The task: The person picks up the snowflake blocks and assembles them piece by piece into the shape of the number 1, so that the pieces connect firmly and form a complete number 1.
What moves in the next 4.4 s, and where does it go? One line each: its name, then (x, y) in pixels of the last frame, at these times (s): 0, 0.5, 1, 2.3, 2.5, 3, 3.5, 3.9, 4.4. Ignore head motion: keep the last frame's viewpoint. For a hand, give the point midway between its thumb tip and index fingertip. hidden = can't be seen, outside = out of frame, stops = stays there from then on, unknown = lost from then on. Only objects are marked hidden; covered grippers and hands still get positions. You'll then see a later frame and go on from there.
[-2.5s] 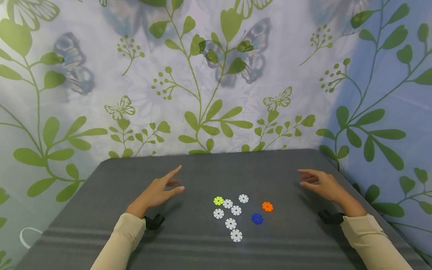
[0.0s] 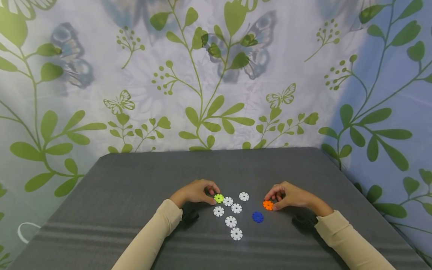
lime green snowflake block: (219, 198) (219, 198) (219, 197) (223, 183) (225, 184) (229, 186) (231, 187) stops
orange snowflake block: (268, 205) (269, 204) (267, 202) (261, 187) (259, 185) (252, 186) (246, 186) (243, 187) (241, 188)
left hand: (220, 200) (220, 200) (220, 198) (226, 185) (227, 187) (232, 189) (233, 190) stops
right hand: (273, 206) (274, 206) (273, 202) (264, 189) (261, 187) (255, 186) (249, 186) (246, 186) (244, 188)

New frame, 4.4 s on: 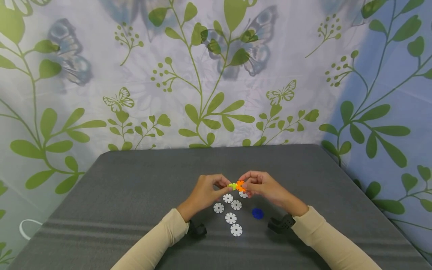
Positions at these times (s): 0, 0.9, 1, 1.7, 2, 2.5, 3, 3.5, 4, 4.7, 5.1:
lime green snowflake block: (233, 186) (231, 188) (230, 188) (223, 187) (217, 181) (215, 179) (215, 180) (214, 178) (216, 180) (221, 187) (222, 187)
orange snowflake block: (241, 185) (239, 186) (238, 187) (231, 186) (226, 180) (223, 178) (223, 179) (222, 178) (224, 181) (230, 186) (231, 187)
white snowflake block: (236, 230) (236, 230) (236, 230) (236, 230) (236, 230) (236, 230) (238, 228) (240, 216) (242, 194) (241, 185) (241, 186)
left hand: (235, 189) (237, 187) (238, 188) (236, 188) (230, 182) (228, 180) (227, 179) (228, 179) (230, 182) (236, 189) (238, 190)
right hand: (244, 186) (242, 186) (242, 187) (241, 189) (241, 206) (239, 228) (240, 231) (243, 218) (245, 196) (245, 188) (244, 188)

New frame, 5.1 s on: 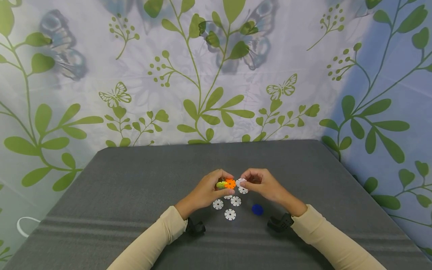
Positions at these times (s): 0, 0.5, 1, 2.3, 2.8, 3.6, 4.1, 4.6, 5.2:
orange snowflake block: (230, 184) (232, 188) (232, 188) (227, 187) (223, 184) (221, 183) (222, 184) (224, 185) (225, 187)
white snowflake block: (240, 183) (240, 185) (240, 184) (233, 183) (230, 179) (229, 180) (230, 180) (231, 182) (233, 184)
blue snowflake block: (257, 209) (257, 209) (257, 209) (257, 209) (257, 209) (258, 209) (254, 199) (250, 187) (246, 181)
right hand: (244, 185) (242, 188) (242, 188) (249, 187) (256, 200) (262, 210) (259, 200) (253, 189) (250, 181)

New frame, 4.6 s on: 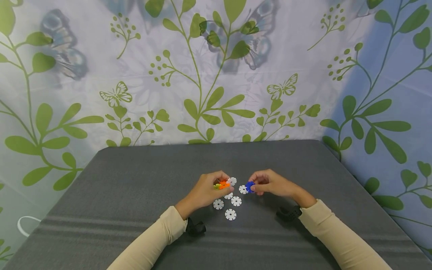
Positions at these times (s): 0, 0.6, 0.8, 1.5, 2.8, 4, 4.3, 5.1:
orange snowflake block: (224, 184) (226, 186) (226, 187) (228, 188) (226, 190) (220, 188) (218, 186) (213, 183)
white snowflake block: (232, 181) (234, 183) (234, 184) (235, 185) (234, 187) (225, 185) (223, 183) (220, 179)
blue snowflake block: (250, 187) (246, 181) (245, 181) (244, 183) (241, 185) (233, 184) (231, 182) (226, 177)
left hand: (236, 188) (238, 189) (238, 189) (240, 191) (239, 190) (237, 185) (235, 184) (230, 179)
right hand: (254, 189) (250, 180) (249, 180) (247, 182) (244, 184) (244, 187) (242, 197) (235, 213)

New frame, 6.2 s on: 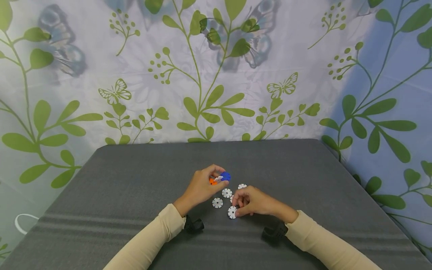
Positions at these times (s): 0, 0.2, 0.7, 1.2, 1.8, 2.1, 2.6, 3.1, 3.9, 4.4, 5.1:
orange snowflake block: (213, 181) (213, 181) (213, 182) (213, 183) (215, 184) (216, 185) (217, 187) (218, 188) stops
white snowflake block: (219, 178) (219, 178) (219, 179) (220, 180) (221, 181) (222, 182) (223, 184) (224, 185) (225, 186) stops
blue snowflake block: (225, 177) (225, 177) (226, 178) (226, 178) (228, 180) (229, 181) (231, 182) (232, 183) (232, 184) (233, 185) (231, 187)
white snowflake block: (232, 212) (233, 211) (234, 204) (237, 192) (241, 180) (241, 179) (240, 181) (240, 182) (240, 183) stops
left hand: (230, 178) (230, 179) (230, 180) (231, 180) (232, 182) (233, 183) (235, 185) (236, 186) (237, 187) stops
right hand: (238, 212) (240, 210) (240, 204) (240, 190) (245, 178) (244, 179) (243, 180) (244, 181) (245, 183) stops

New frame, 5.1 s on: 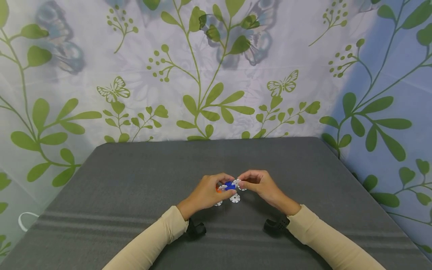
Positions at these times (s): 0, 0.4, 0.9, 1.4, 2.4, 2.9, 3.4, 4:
white snowflake block: (242, 187) (242, 187) (242, 187) (242, 187) (242, 187) (244, 187) (244, 179) (243, 177)
right hand: (241, 183) (241, 183) (246, 179) (246, 182) (246, 188) (248, 187) (248, 179) (247, 176)

